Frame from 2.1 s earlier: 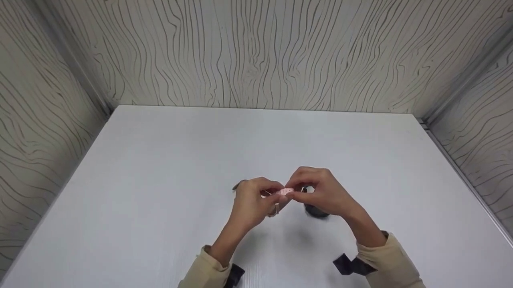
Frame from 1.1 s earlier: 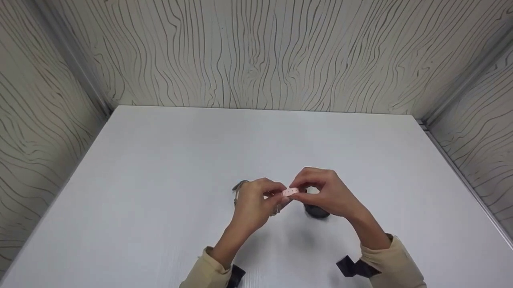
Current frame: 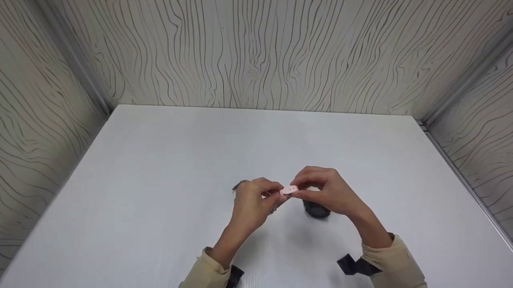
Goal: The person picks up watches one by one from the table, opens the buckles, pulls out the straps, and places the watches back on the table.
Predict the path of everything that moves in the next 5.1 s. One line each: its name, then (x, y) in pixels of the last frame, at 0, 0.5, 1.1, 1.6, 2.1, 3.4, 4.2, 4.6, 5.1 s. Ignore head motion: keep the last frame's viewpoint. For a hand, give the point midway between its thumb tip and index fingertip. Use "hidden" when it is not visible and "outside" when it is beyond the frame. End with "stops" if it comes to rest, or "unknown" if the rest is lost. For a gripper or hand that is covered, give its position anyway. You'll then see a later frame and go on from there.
right hand: (299, 198) (302, 193) (306, 194) (306, 192) (307, 191) (308, 189) stops

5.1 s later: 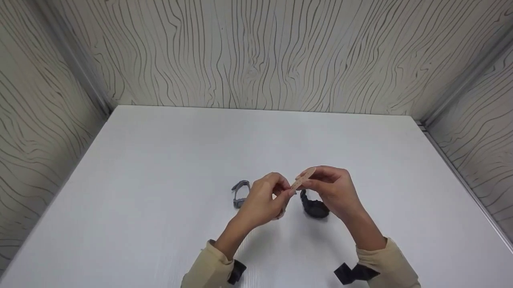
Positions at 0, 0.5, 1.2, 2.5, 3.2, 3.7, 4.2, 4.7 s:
right hand: (308, 188) (309, 186) (311, 185) (305, 190) (300, 193) stops

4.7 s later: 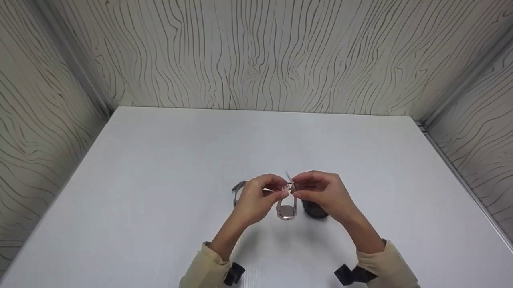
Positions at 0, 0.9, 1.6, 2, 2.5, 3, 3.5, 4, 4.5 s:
pink wristwatch: (287, 205) (288, 205) (287, 205) (286, 204) (282, 205) (280, 209) stops
left hand: (294, 196) (289, 193) (283, 190) (277, 188) (272, 188) (269, 193) stops

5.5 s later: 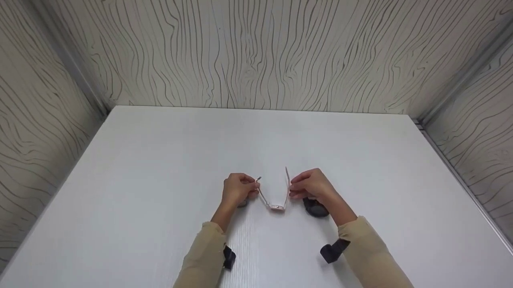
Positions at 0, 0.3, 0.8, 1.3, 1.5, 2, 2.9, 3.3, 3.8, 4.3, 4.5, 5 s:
gray-blue wristwatch: (243, 204) (243, 204) (243, 204) (243, 204) (243, 204) (243, 204) (243, 204) (243, 204) (239, 194) (239, 192) (242, 190) (253, 184)
left hand: (263, 190) (261, 189) (259, 187) (250, 185) (245, 185) (236, 189) (233, 198) (235, 201) (237, 203) (240, 200) (242, 199) (252, 193)
right hand: (297, 193) (298, 192) (300, 188) (301, 185) (297, 186) (284, 191) (261, 199) (257, 202) (258, 202) (260, 199) (262, 196) (272, 192)

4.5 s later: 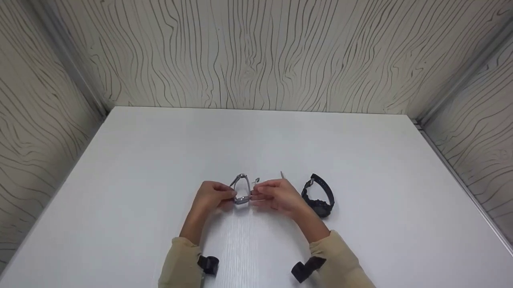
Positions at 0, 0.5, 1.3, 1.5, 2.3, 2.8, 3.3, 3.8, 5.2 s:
gray-blue wristwatch: (241, 190) (252, 184) (267, 185) (269, 186) (272, 191) (273, 195) stops
left hand: (241, 199) (252, 193) (267, 193) (268, 195) (272, 200) (273, 203) (275, 201) stops
right hand: (262, 196) (272, 192) (280, 191) (282, 191) (285, 198) stops

